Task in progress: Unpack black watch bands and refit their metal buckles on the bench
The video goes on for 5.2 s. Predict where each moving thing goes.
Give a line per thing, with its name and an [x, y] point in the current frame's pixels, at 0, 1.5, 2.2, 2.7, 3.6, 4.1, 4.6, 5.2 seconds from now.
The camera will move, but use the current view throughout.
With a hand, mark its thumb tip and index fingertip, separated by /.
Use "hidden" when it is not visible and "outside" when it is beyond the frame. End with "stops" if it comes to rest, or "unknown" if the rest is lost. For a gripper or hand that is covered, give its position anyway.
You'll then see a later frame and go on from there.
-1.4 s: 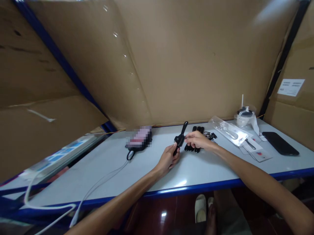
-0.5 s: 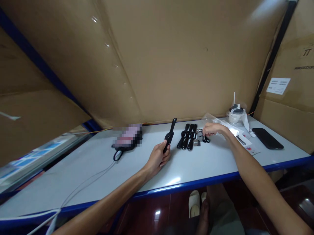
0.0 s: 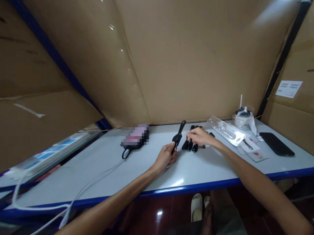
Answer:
black watch band: [178, 138] [186, 134] [195, 132] [166, 138] [155, 137] [150, 136] hidden hidden
black watch band: [188, 140] [188, 140] [198, 132] [171, 136] hidden hidden hidden hidden
black watch band: [193, 140] [193, 140] [203, 133] [176, 137] hidden hidden hidden hidden
black watch band: [197, 140] [197, 140] [197, 140] [197, 139] [169, 137] [167, 134] stops
left hand: [179, 140]/[176, 150] [180, 136]/[179, 140] [193, 131]/[190, 129] [198, 134]/[197, 128] [168, 132]/[167, 127] [167, 129]/[166, 125] stops
right hand: [186, 134]/[190, 141] [213, 129]/[210, 129] stops

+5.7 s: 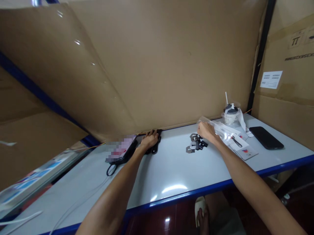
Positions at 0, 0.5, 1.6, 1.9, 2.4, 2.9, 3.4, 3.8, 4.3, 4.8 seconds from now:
gray metal buckle plate: hidden hidden hidden [193, 136] [193, 136] [192, 139] [183, 135] [181, 138] [185, 142] [184, 141]
right hand: [201, 130]/[199, 130] [198, 130]/[198, 132] [199, 129]/[200, 131] [203, 136]/[202, 136] [198, 140]/[199, 139] [197, 148]/[197, 145] [182, 133]/[187, 133] [199, 132]/[196, 132] [204, 128]/[201, 129] [200, 127]/[199, 128]

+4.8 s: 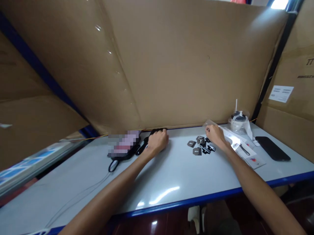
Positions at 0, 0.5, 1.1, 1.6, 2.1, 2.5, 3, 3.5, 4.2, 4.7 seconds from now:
black watch band: [162, 138] [168, 142] [173, 141] [178, 142] [181, 143] [182, 144] [182, 143] [182, 143] [181, 142] [180, 140]
gray metal buckle plate: [200, 139] [200, 139] [200, 139] [200, 139] [200, 139] [200, 139] [200, 139] [200, 139] [201, 141] [188, 138]
left hand: [169, 136]/[166, 136] [169, 140]/[167, 138] [176, 143]/[171, 144] [179, 140]/[180, 142] [184, 142]/[184, 145] [184, 143]/[183, 146] [185, 143]/[182, 147] [183, 140]/[181, 146] [183, 140]/[181, 146] [181, 138]/[179, 145]
right hand: [208, 131]/[206, 132] [209, 133]/[206, 134] [199, 140]/[200, 138] [203, 140]/[201, 140] [209, 135]/[205, 133] [209, 132]/[205, 132] [210, 136]/[207, 135] [203, 137]/[203, 135] [200, 141]/[202, 140] [186, 138]/[192, 139]

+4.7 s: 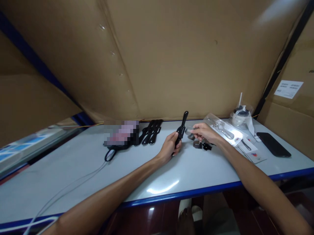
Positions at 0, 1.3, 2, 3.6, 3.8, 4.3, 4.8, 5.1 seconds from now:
gray metal buckle plate: [189, 131] [183, 133] [183, 133] [183, 133] [183, 133] [183, 133] hidden hidden
small black buckle clip: hidden hidden hidden [211, 136] [210, 135] [194, 129] [184, 134] [184, 134]
left hand: [182, 131]/[179, 138] [185, 133]/[183, 140] [185, 134]/[181, 140] [186, 134]/[180, 141] [186, 134]/[180, 141] [186, 134]/[182, 140] [184, 132]/[184, 140] [187, 134]/[185, 141]
right hand: [187, 131]/[193, 132] [187, 133]/[189, 135] [190, 127]/[191, 131] [213, 129]/[209, 130] [214, 136]/[210, 136] [193, 125]/[196, 126] [184, 133]/[189, 133] [184, 133]/[188, 135]

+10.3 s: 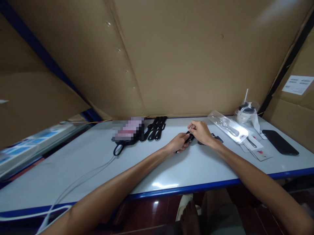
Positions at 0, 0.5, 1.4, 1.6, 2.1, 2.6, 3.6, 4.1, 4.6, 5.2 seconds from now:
right hand: [190, 129]/[187, 129] [191, 129]/[187, 130] [192, 124]/[190, 126] [191, 129]/[192, 130] [191, 133]/[190, 132] [192, 132]/[190, 134] [192, 133]/[188, 136] [191, 130]/[191, 133] [188, 130]/[191, 137] [189, 129]/[190, 136]

